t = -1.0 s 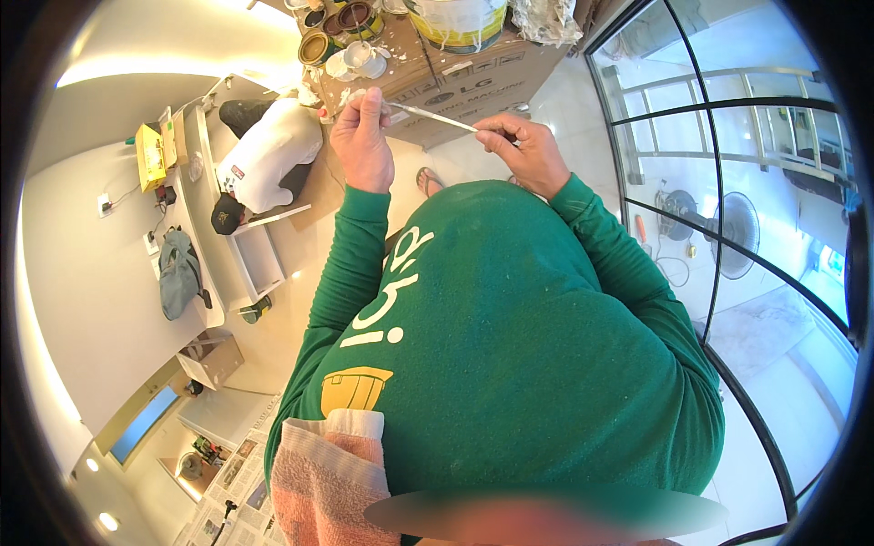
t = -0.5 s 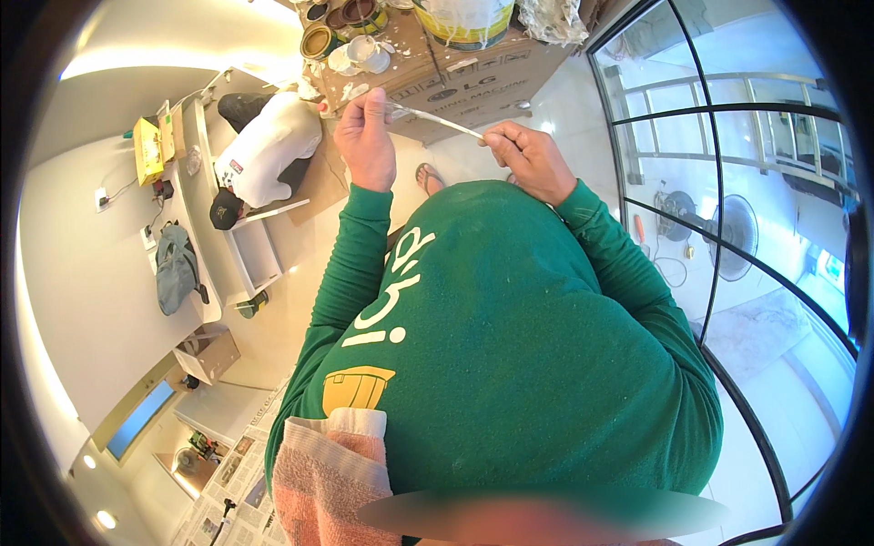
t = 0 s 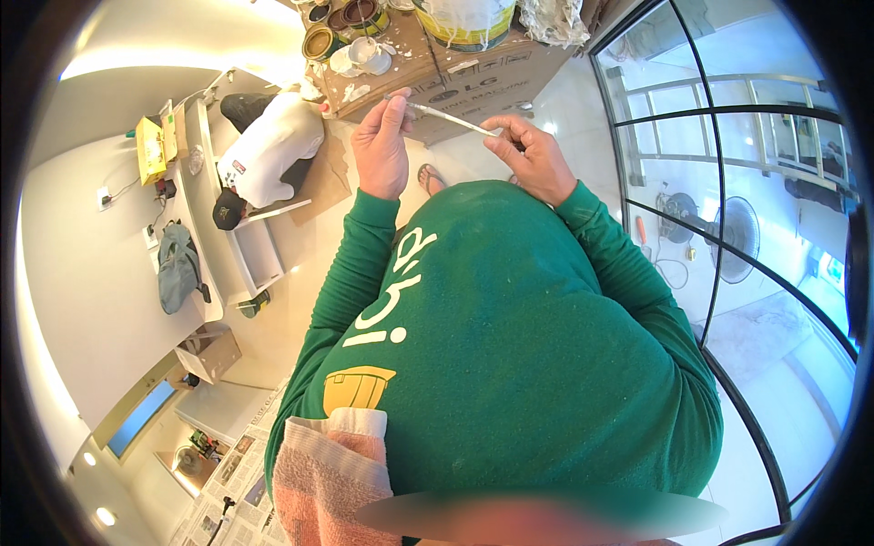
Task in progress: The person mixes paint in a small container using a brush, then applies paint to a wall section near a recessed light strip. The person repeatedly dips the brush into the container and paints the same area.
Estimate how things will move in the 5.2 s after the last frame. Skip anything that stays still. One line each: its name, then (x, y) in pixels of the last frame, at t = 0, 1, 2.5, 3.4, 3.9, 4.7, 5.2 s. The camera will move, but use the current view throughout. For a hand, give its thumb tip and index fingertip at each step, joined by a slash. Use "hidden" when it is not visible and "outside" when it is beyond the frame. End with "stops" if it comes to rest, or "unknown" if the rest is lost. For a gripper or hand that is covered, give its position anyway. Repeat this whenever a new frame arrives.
left hand: (395, 103)/(404, 92) (372, 95)/(385, 86) (399, 100)/(411, 87) (380, 102)/(387, 93) (394, 100)/(410, 87) (389, 97)/(399, 86) (377, 95)/(384, 86)
right hand: (491, 139)/(486, 136) (493, 135)/(481, 147) (494, 134)/(481, 152) (490, 145)/(479, 161) (495, 142)/(481, 161) (490, 148)/(486, 154) (494, 141)/(490, 148)

